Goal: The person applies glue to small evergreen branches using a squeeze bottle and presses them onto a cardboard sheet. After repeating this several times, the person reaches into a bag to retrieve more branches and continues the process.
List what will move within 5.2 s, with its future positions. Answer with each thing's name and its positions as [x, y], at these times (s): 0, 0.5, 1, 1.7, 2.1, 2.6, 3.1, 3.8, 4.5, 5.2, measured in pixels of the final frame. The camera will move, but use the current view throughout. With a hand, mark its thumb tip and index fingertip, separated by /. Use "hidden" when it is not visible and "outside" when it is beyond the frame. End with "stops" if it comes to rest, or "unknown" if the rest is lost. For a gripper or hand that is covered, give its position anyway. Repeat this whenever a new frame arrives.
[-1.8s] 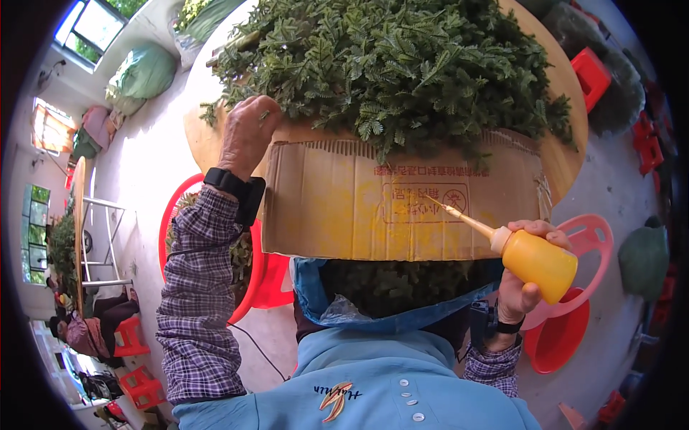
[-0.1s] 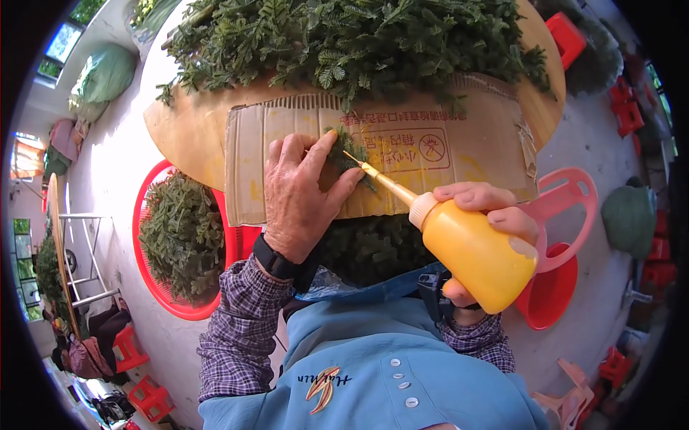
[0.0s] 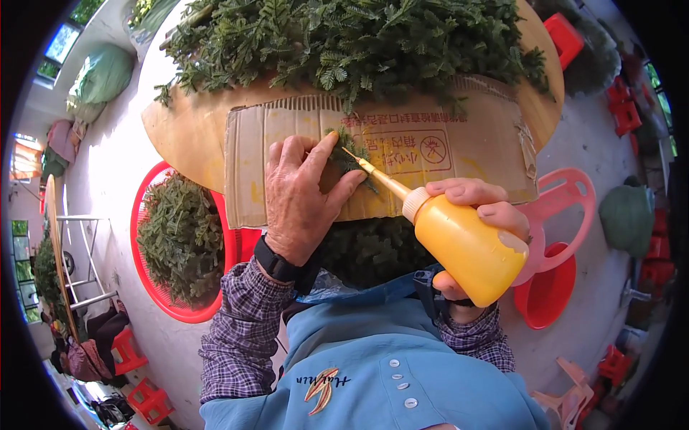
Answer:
yellow squeeze bottle: [465, 244] [454, 234] [449, 243] [455, 255] [470, 273] [476, 299] [540, 296] [535, 274] [536, 276] [517, 290]
small evergreen sprig: [348, 157] [350, 157] [350, 154] [351, 155] [352, 152] [354, 156] [397, 266] hidden hidden hidden
small evergreen sprig: hidden hidden hidden hidden hidden hidden hidden [299, 80] [327, 175] [349, 173]
left hand: [354, 174]/[331, 137] [353, 175]/[335, 134] [356, 177]/[333, 137] [354, 175]/[334, 135] [343, 166]/[334, 135] [339, 163]/[333, 140] [359, 243]/[366, 223] [257, 88]/[261, 80] [298, 157]/[297, 150] [344, 189]/[336, 155]
right hand: [426, 293]/[488, 212] [411, 279]/[472, 198] [409, 293]/[470, 209] [412, 295]/[474, 223] [424, 311]/[486, 249] [434, 331]/[493, 278] [514, 343]/[563, 272] [515, 327]/[556, 244] [509, 326]/[564, 247] [481, 336]/[552, 266]

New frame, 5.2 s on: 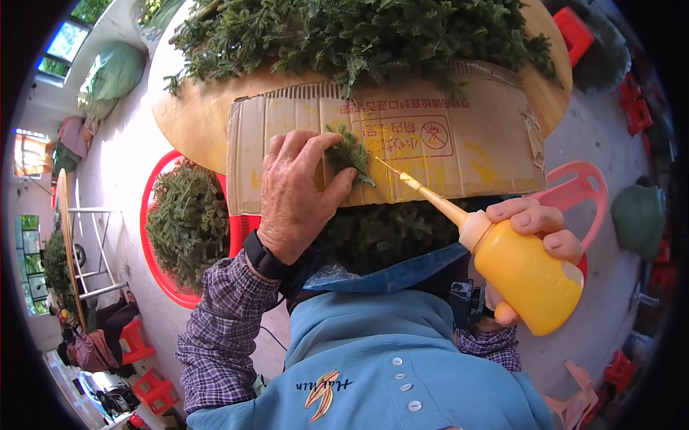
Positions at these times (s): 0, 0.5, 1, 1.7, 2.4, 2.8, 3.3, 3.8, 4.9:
yellow squeeze bottle: [522, 273] [439, 250] [447, 261] [473, 285] [500, 302] [546, 289] [546, 264] [547, 270] [524, 224]
small evergreen sprig: [351, 155] [353, 151] [355, 151] [354, 151] [360, 158] [379, 240] hidden hidden hidden
small evergreen sprig: hidden hidden hidden hidden hidden hidden hidden [315, 132] [310, 147]
small evergreen sprig: hidden hidden hidden hidden hidden hidden hidden [349, 93] [376, 114]
forked evergreen sprig: hidden hidden hidden hidden hidden hidden hidden [377, 103] [409, 104]
left hand: [345, 171]/[337, 137] [349, 172]/[335, 129] [352, 174]/[336, 132] [348, 175]/[335, 131] [344, 175]/[338, 151] [349, 247]/[352, 221] [340, 89]/[333, 80] [276, 139]/[282, 131] [266, 144]/[272, 119]
right hand: [483, 324]/[560, 247] [395, 295]/[460, 221] [402, 297]/[469, 233] [427, 323]/[493, 260] [455, 342]/[523, 280] [516, 346]/[574, 267] [519, 324]/[566, 235] [523, 327]/[569, 241] [493, 284]/[552, 183]

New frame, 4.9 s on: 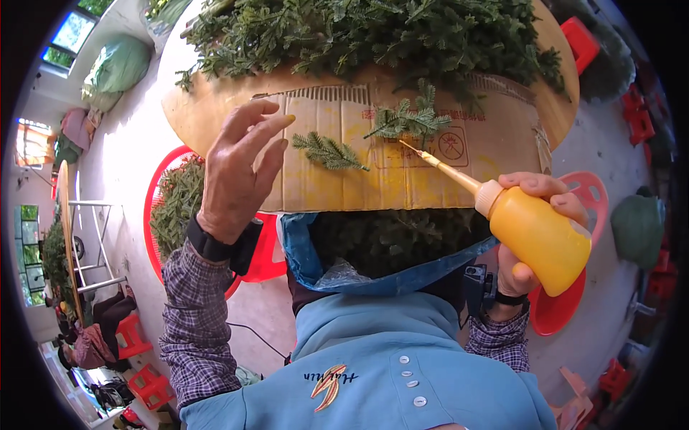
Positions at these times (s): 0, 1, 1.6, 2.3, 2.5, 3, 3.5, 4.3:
yellow squeeze bottle: [536, 234] [434, 203] [456, 212] [486, 234] [493, 239] [533, 255] [544, 207] [521, 192]
small evergreen sprig: [328, 152] [336, 147] [338, 147] [339, 148] [339, 149] [348, 168] [391, 205] hidden
small evergreen sprig: [395, 123] [395, 123] [395, 123] [395, 123] [395, 123] [395, 123] [394, 117] [372, 127]
left hand: [283, 147]/[291, 122] [334, 192]/[328, 160] unknown
right hand: [507, 289]/[561, 196] [399, 262]/[448, 160] [422, 273]/[472, 172] [453, 288]/[505, 199] [461, 293]/[512, 205] [507, 309]/[554, 225] [529, 251]/[559, 169] [502, 242]/[533, 150]

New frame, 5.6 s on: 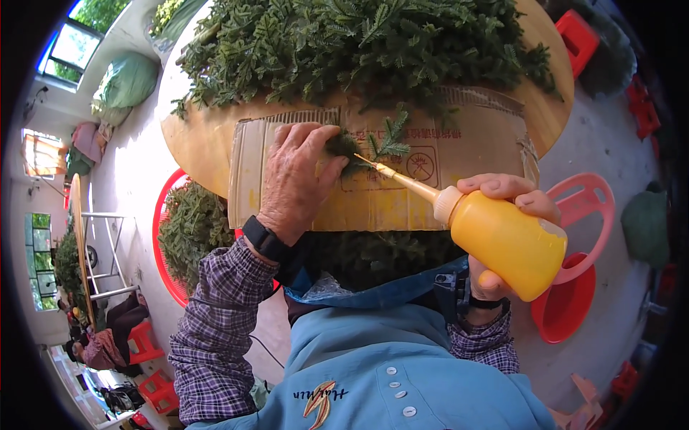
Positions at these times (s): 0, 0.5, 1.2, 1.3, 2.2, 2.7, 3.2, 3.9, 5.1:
yellow squeeze bottle: [504, 240] [431, 233] [424, 241] [424, 245] [469, 261] [499, 274] [543, 264] [469, 227] [456, 233]
forked evergreen sprig: [390, 138] [390, 138] [390, 138] [390, 138] [390, 138] [390, 138] [390, 138] [362, 146] [366, 145]
right hand: [469, 301]/[525, 202] [382, 274]/[447, 198] [380, 280]/[435, 208] [382, 285]/[438, 214] [427, 302]/[490, 231] [458, 322]/[522, 243] [518, 310]/[568, 227] [418, 265]/[481, 184] [406, 271]/[474, 190]

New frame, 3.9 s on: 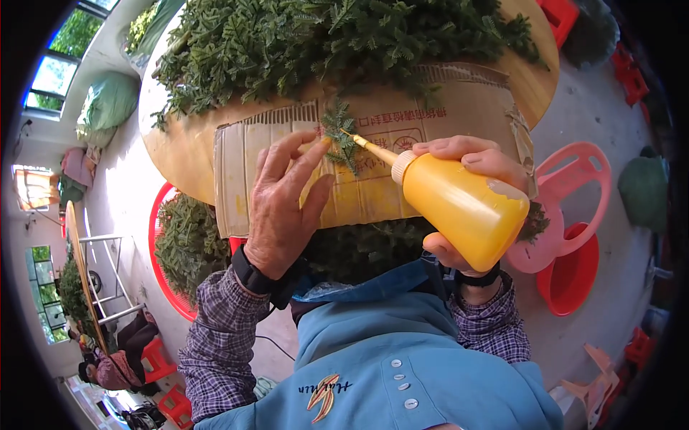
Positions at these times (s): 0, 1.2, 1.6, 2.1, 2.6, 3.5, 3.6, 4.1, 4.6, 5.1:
yellow squeeze bottle: [462, 207] [448, 215] [429, 224] [414, 227] [400, 229] [402, 249] [403, 242] [409, 235] [425, 253] [444, 265]
left hand: [325, 183]/[328, 143] [328, 160]/[332, 143] [334, 161]/[335, 144] [337, 161]/[337, 146] unknown
right hand: [412, 253]/[470, 160] [400, 261]/[463, 167] [375, 267]/[445, 174] unknown

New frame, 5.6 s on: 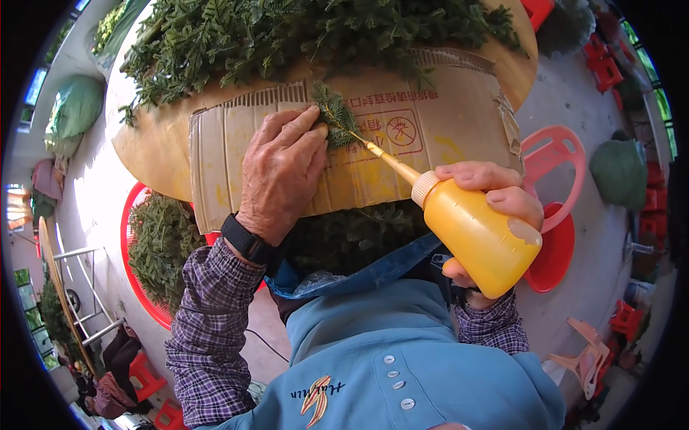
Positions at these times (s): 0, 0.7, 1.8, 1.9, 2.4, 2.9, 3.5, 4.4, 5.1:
yellow squeeze bottle: [477, 233] [496, 242] [532, 209] [534, 208] [538, 225] [522, 223] [425, 193] [471, 196] [494, 185]
left hand: [318, 143]/[321, 128] [314, 143]/[318, 131] [270, 105]/[268, 75] [260, 109]/[257, 84] [266, 161]/[263, 153] [281, 203]/[272, 161] [299, 207]/[289, 163] stops
right hand: [430, 278]/[493, 202] [460, 286]/[515, 206] [511, 259]/[547, 176] [513, 259]/[548, 176] [517, 280]/[557, 186] [495, 295]/[543, 178] [404, 272]/[431, 143] [445, 265]/[482, 147] [474, 245]/[503, 141]

